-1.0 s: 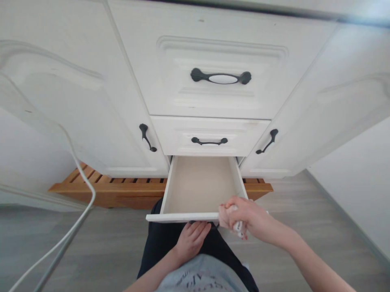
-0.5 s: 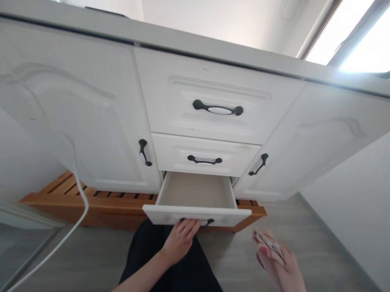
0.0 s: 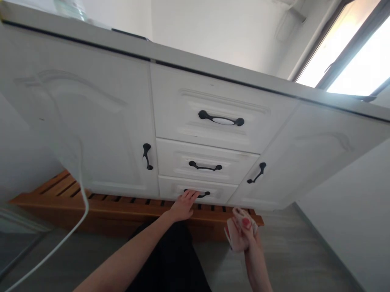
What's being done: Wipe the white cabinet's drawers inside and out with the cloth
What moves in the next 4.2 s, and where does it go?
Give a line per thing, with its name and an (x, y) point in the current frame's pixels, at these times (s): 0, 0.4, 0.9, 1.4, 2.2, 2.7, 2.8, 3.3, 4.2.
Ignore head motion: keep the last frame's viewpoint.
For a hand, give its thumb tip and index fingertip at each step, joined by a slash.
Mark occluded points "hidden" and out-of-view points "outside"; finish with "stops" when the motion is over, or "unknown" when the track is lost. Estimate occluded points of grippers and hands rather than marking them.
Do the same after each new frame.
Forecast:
pink and red patterned cloth: (240, 230) (233, 192) (186, 185) (166, 186) (235, 216) (174, 182) (171, 185) (163, 191) (222, 204)
left hand: (190, 210)/(199, 192) (164, 232)/(173, 215) (155, 244)/(161, 228) (152, 241)/(158, 230) (154, 241)/(160, 230) (152, 243)/(158, 232) (152, 243)/(157, 231) (152, 242)/(158, 231) (153, 240)/(158, 230)
right hand: (244, 224)/(244, 213) (224, 191)/(239, 186) (180, 188)/(176, 180) (161, 193)/(154, 191) (239, 214)/(232, 210) (165, 187)/(157, 179) (166, 193)/(155, 187) (159, 196)/(149, 191) (222, 208)/(212, 203)

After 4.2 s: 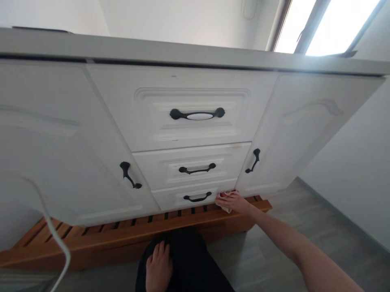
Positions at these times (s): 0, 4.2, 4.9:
pink and red patterned cloth: (227, 200) (179, 259) (195, 267)
left hand: (163, 257)/(167, 244) (178, 258)/(183, 253) (186, 264)/(191, 255)
right hand: (228, 204)/(216, 202) (244, 261)/(239, 250) (199, 252)/(193, 245)

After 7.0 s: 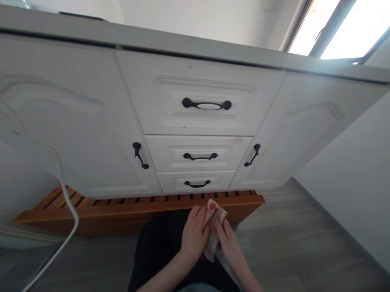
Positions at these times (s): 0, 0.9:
pink and red patterned cloth: (214, 226) (220, 215)
left hand: (209, 221)/(212, 211) (203, 223)/(203, 210)
right hand: (217, 220)/(214, 212) (223, 208)/(220, 201)

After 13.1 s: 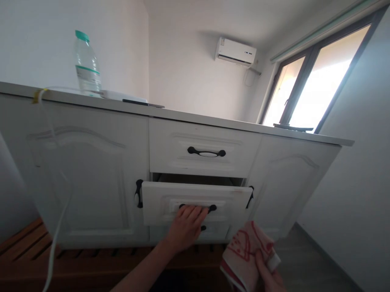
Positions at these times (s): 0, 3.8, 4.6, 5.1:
pink and red patterned cloth: (249, 256) (165, 203) (227, 200) (226, 210)
white drawer with black handle: (197, 205) (198, 195) stops
left hand: (200, 222)/(207, 210) (177, 207)/(167, 197) (235, 206)/(241, 198) (230, 220)/(239, 213)

